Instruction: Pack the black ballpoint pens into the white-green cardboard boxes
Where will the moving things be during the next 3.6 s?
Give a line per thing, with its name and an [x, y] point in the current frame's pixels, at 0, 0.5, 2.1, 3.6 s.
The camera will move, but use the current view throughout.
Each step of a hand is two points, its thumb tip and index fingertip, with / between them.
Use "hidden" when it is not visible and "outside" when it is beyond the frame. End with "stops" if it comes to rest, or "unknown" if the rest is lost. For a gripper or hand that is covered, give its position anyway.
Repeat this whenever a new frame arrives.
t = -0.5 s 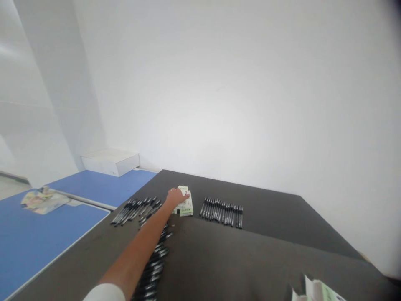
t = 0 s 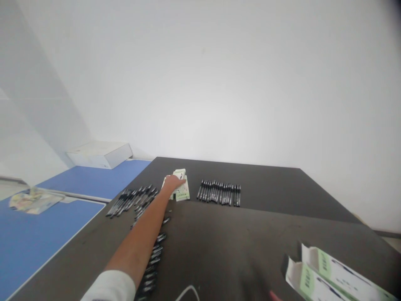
white-green cardboard pen box: [180, 177] [191, 235] [191, 251] hidden
bunch of black ballpoint pens: [236, 195] [236, 195] [246, 189] hidden
left hand: [184, 179]/[181, 175] [198, 242]/[190, 207] [207, 265]/[194, 237] outside

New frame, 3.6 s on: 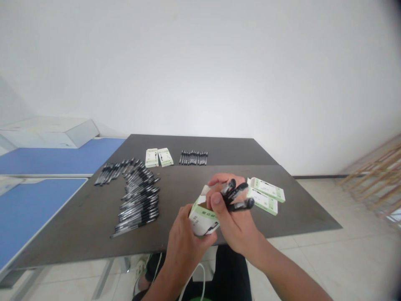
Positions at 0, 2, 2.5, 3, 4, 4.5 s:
white-green cardboard pen box: [204, 217] hidden hidden [185, 194] [205, 219] [207, 225]
bunch of black ballpoint pens: [204, 158] [204, 158] [205, 157] [207, 143] [252, 200] [256, 241]
right hand: [213, 197]/[208, 199] [204, 160]/[207, 158] [204, 160]/[207, 158] [203, 152]/[205, 152] [243, 198]/[223, 223] [230, 228]/[221, 243]

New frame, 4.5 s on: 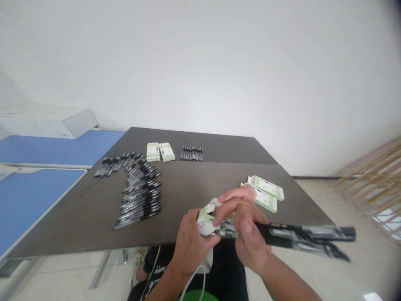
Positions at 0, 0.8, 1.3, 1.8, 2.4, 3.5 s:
white-green cardboard pen box: [209, 220] [218, 226] [218, 226] [216, 225] [214, 214] [212, 202]
bunch of black ballpoint pens: [282, 235] [272, 201] [277, 202] [259, 208] [242, 193] [214, 200]
left hand: [210, 229]/[204, 215] [211, 236]/[206, 220] [212, 237]/[206, 217] [212, 237]/[209, 214] [218, 227]/[208, 205] [213, 215]/[203, 197]
right hand: [242, 222]/[229, 237] [246, 193]/[235, 198] [239, 197]/[250, 220] [228, 207]/[231, 217] [212, 213]/[220, 208] [217, 198]/[218, 184]

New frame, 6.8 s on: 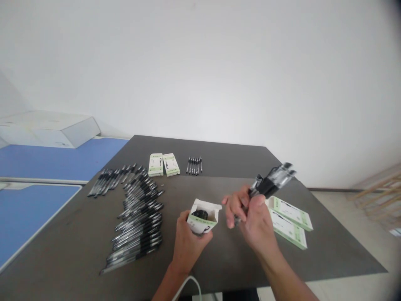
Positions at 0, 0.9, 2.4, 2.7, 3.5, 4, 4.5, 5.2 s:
white-green cardboard pen box: [203, 218] [206, 225] [212, 232] [213, 235] [211, 234] [215, 243] [215, 248] [219, 252]
bunch of black ballpoint pens: [266, 187] [243, 224] [233, 206] [228, 207] [217, 220] [214, 244] [218, 255] [228, 272]
left hand: [202, 228]/[192, 213] [208, 234]/[199, 221] [213, 246]/[205, 227] [217, 249]/[206, 223] [210, 245]/[203, 226] [217, 251]/[207, 233] [218, 249]/[206, 231] [228, 256]/[216, 242]
right hand: [259, 196]/[242, 209] [216, 220]/[217, 218] [208, 223]/[212, 224] [206, 228]/[209, 224] [209, 229]/[213, 199] [226, 238]/[212, 230] [224, 238]/[226, 238] [235, 279]/[231, 269]

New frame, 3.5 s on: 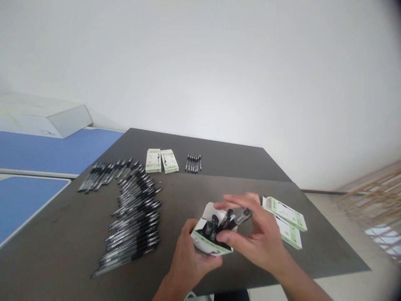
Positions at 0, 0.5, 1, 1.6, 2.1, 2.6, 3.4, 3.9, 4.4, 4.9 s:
white-green cardboard pen box: [211, 234] [217, 244] [217, 249] [221, 254] [223, 249] [225, 245] [219, 220] [216, 213] [220, 221] [219, 221]
bunch of black ballpoint pens: [226, 222] [227, 249] [230, 260] [242, 278] hidden hidden hidden hidden hidden hidden
left hand: [211, 245]/[204, 226] [218, 252]/[208, 234] [220, 250]/[209, 231] [231, 258]/[219, 243] unknown
right hand: [216, 231]/[222, 200] [238, 242]/[225, 234] [235, 242]/[238, 242] [251, 288]/[246, 277] outside/[270, 295] [236, 285]/[253, 230] [225, 210]/[230, 191] [220, 202]/[224, 188] [227, 190]/[217, 194] [224, 195]/[217, 195]

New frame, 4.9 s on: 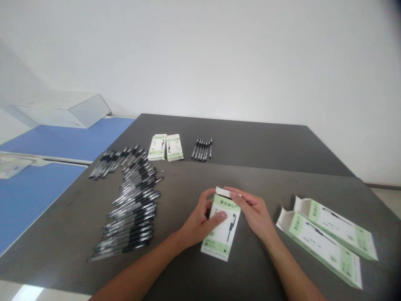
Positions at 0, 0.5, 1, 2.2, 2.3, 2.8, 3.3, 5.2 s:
white-green cardboard pen box: [222, 226] [221, 227] [220, 228] [219, 230] [220, 231] [227, 226] [225, 227] [128, 216]
left hand: [227, 216]/[218, 192] [226, 220]/[219, 190] [225, 221]/[219, 193] [225, 225]/[224, 197] [226, 227]/[225, 199] [223, 239]/[220, 211] [224, 250]/[218, 219] [113, 231]/[137, 203]
right hand: [232, 194]/[223, 191] [233, 203]/[225, 195] [226, 213]/[222, 196] [230, 220]/[226, 203] [231, 219]/[226, 205] [233, 225]/[229, 208] [232, 240]/[230, 228] unknown

